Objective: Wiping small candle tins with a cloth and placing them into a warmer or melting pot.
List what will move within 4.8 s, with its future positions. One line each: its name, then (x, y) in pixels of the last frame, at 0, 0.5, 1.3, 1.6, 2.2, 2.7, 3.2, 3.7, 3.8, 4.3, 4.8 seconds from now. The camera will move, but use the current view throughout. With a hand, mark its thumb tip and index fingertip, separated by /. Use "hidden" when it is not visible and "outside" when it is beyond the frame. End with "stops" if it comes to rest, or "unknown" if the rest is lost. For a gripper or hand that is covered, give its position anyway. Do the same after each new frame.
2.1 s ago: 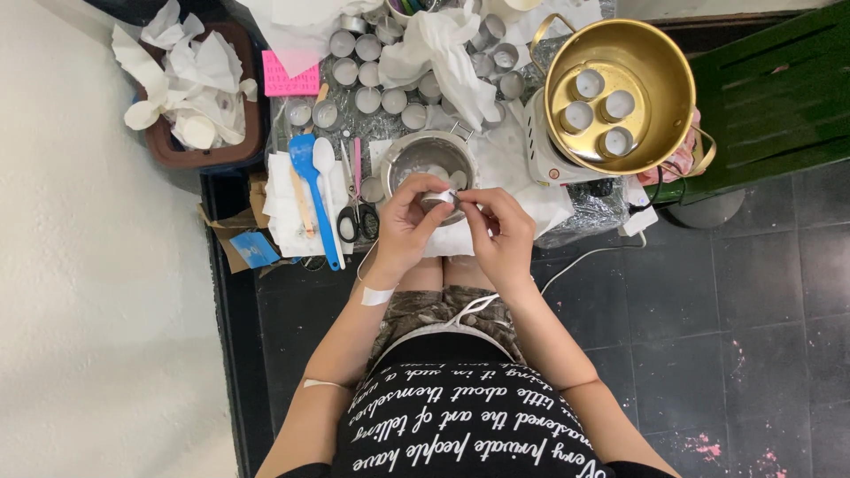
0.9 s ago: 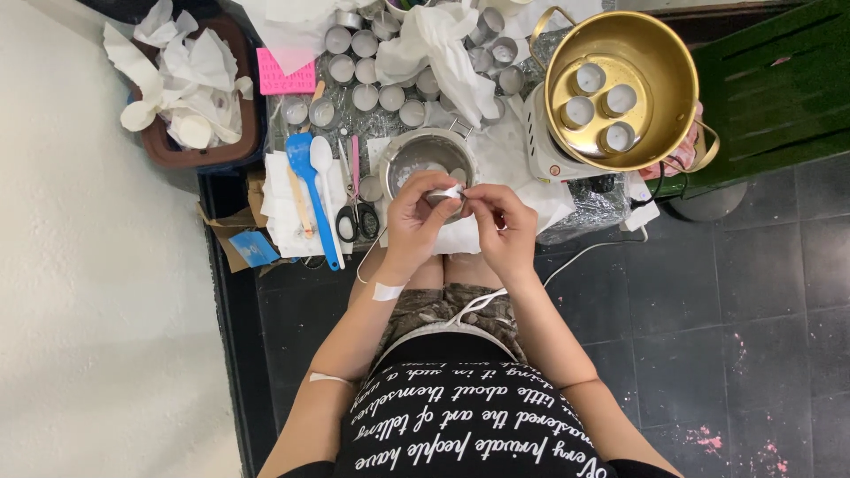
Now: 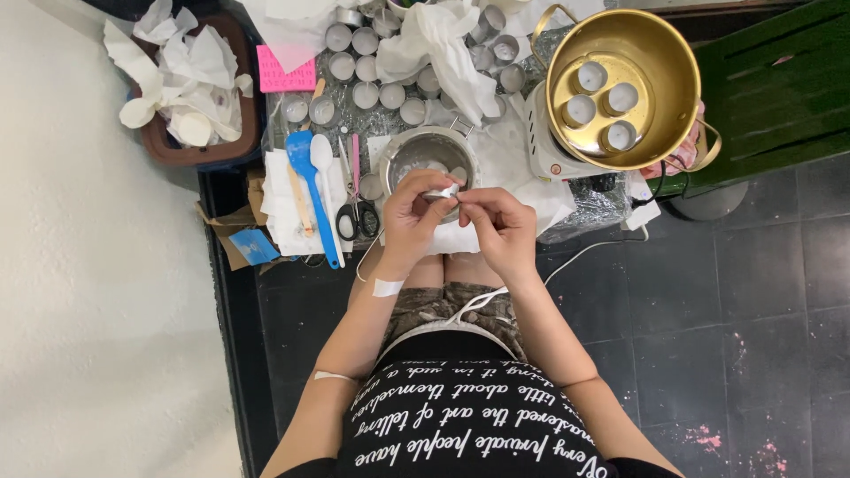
small silver tealight tin: (442, 197) (450, 197) (439, 200) (437, 199) (419, 198) (416, 195) (408, 180) (413, 185) (412, 184) (416, 183) (425, 181)
left hand: (455, 202)/(449, 186) (460, 204)/(455, 184) (451, 210)/(451, 184) (452, 208)/(450, 181) (434, 203)/(431, 179) (430, 206)/(411, 163) (420, 193)/(407, 152) (422, 205)/(407, 155) (419, 206)/(405, 154) (428, 199)/(397, 161) (434, 206)/(411, 148)
right hand: (468, 207)/(464, 198) (477, 201)/(472, 194) (468, 209)/(461, 202) (465, 203)/(460, 195) (460, 193)/(448, 177) (453, 193)/(455, 187) (431, 189)/(437, 186) (439, 194)/(443, 175) (438, 195)/(440, 183) (440, 181)/(438, 171) (441, 183)/(439, 177)

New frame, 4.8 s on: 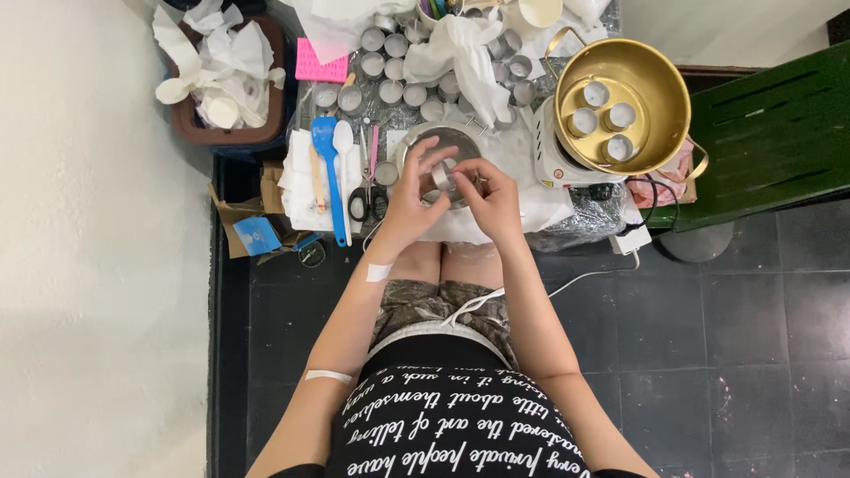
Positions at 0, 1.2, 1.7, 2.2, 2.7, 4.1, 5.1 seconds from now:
small silver tealight tin: (442, 174) (434, 171) (440, 154) (444, 163) (445, 172) (454, 201) (447, 195)
white wiping tissue: (461, 56) (453, 48) (421, 123) (437, 139) (474, 137) (475, 222) (473, 212)
left hand: (448, 197)/(434, 140) (444, 188)/(420, 151) (445, 174)/(427, 133) (453, 184)/(435, 146) (453, 188)/(439, 159) (438, 197)/(453, 179) (449, 207)/(445, 185)
right hand: (456, 179)/(455, 173) (472, 83)/(493, 58) (472, 166)/(462, 163) (470, 171)/(469, 156) (465, 191)/(471, 185) (465, 209)/(464, 187) (467, 208)/(473, 197)

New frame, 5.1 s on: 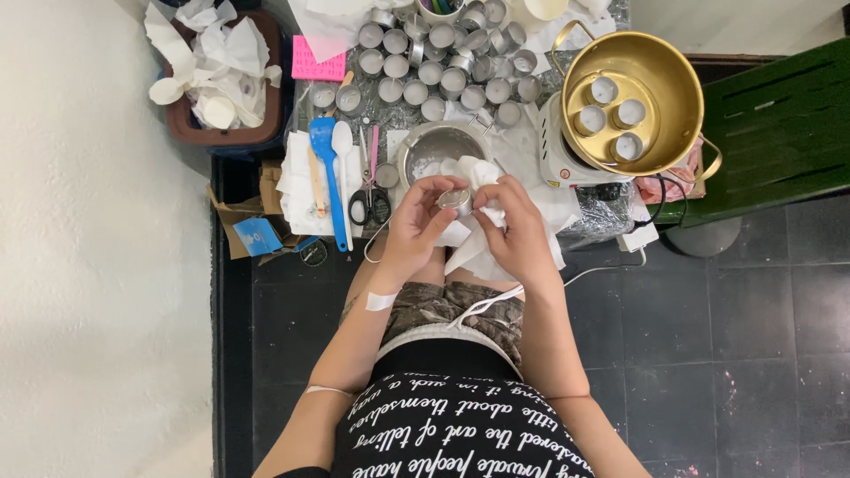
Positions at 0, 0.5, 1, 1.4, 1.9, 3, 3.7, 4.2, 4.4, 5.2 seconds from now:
small silver tealight tin: (453, 199) (453, 196) (438, 189) (437, 187) (455, 196) (451, 193) (459, 210) (469, 220) (474, 219) (651, 84)
white wiping tissue: (481, 219) (480, 225) (483, 215) (484, 214) (481, 208) (476, 224) (485, 241) (485, 259) (477, 254) (455, 272)
left hand: (455, 213)/(451, 189) (457, 211)/(447, 184) (447, 207)/(426, 175) (448, 206)/(423, 169) (453, 218)/(425, 171) (462, 214)/(436, 190) (462, 226)/(448, 207) (465, 247)/(450, 203) (468, 246)/(456, 203) (437, 260)/(440, 224)
right hand: (474, 214)/(480, 202) (477, 211)/(485, 201) (463, 170)/(468, 166) (476, 180)/(485, 156) (482, 197)/(485, 165) (470, 210)/(477, 180) (479, 218)/(486, 190) (483, 219)/(485, 209) (482, 221)/(483, 211) (663, 80)/(664, 82)

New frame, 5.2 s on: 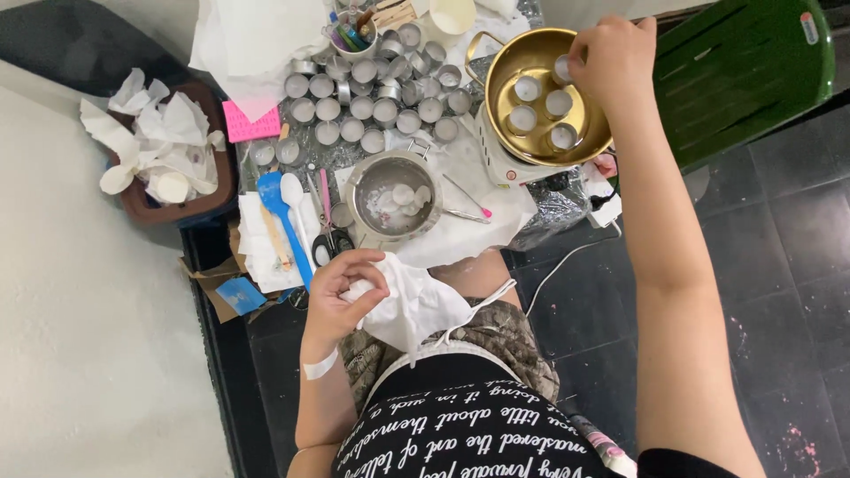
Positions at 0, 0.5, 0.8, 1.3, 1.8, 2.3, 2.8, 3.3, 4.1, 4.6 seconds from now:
small silver tealight tin: (564, 68) (551, 90) (556, 88) (550, 96) stops
white wiping tissue: (406, 300) (410, 298) (403, 297) (409, 279) (417, 269) (317, 234) (322, 84) (350, 88) (399, 169) (395, 169)
left hand: (386, 293)/(381, 257) (392, 292)/(387, 260) (391, 292)/(386, 261) (406, 288)/(393, 260) (422, 303)/(426, 265) (295, 232)/(295, 206) (309, 84)/(286, 45) (330, 105)/(314, 55) (378, 173)/(401, 172) (377, 175)/(398, 182)
right hand: (578, 60)/(579, 62) (563, 85)/(566, 85) (568, 76)/(573, 79) (440, 282)/(433, 227) (434, 275)/(423, 252) (443, 270)/(437, 256) (456, 230)/(459, 213) (457, 225)/(462, 208) (399, 187)/(402, 176) (401, 189)/(408, 179)

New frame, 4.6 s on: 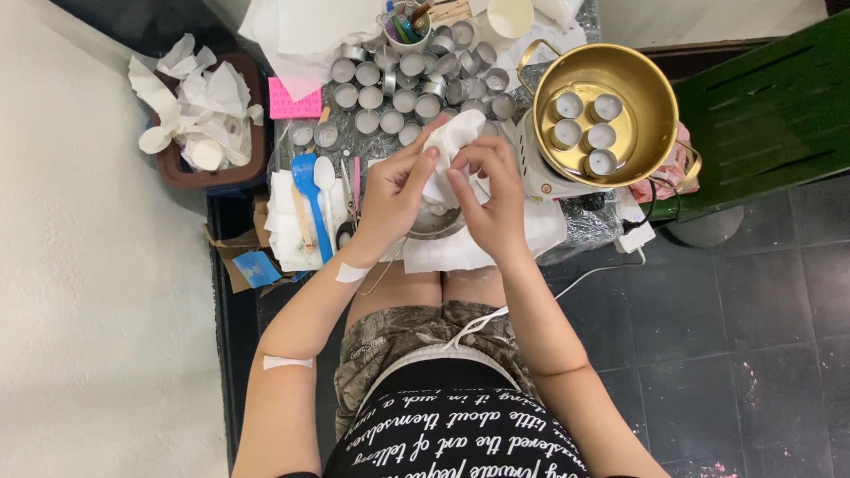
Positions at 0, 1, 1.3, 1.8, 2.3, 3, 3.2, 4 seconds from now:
white wiping tissue: (450, 153) (433, 162) (412, 154) (356, 122) (352, 117) (452, 122) (478, 95) (472, 33)
left hand: (434, 155)/(450, 166) (443, 167)/(434, 163) (408, 142)/(402, 143) (346, 112)/(340, 107) (334, 113)/(329, 98) (398, 163)/(414, 139) (349, 162)/(360, 148) (350, 193)/(343, 196)
right hand: (453, 173)/(462, 164) (444, 179)/(449, 172) (450, 171)/(455, 166) (455, 165)/(456, 156) (459, 165)/(456, 159) (465, 152)/(471, 126) (489, 133)/(501, 109) (438, 79)/(438, 40)

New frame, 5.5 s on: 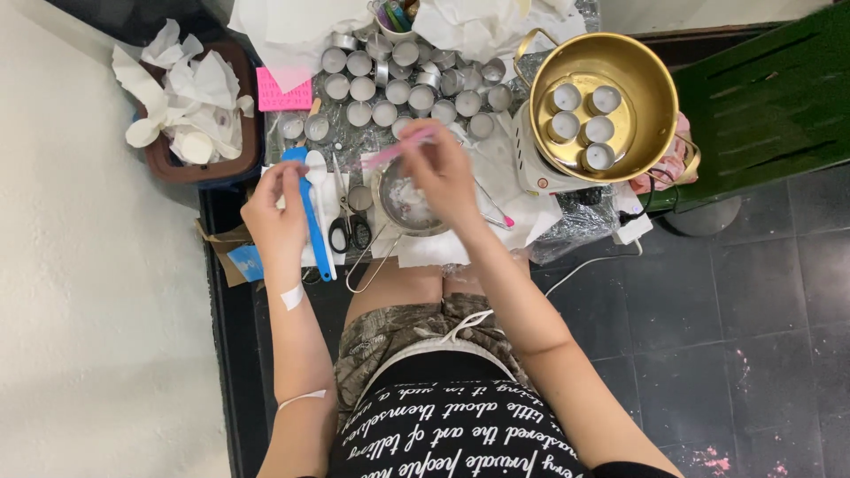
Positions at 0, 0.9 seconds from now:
pink tweezers: (396, 150) (651, 151)
left hand: (297, 172)/(301, 165) (357, 211)/(350, 195)
right hand: (402, 153)/(401, 141) (624, 161)/(635, 151)

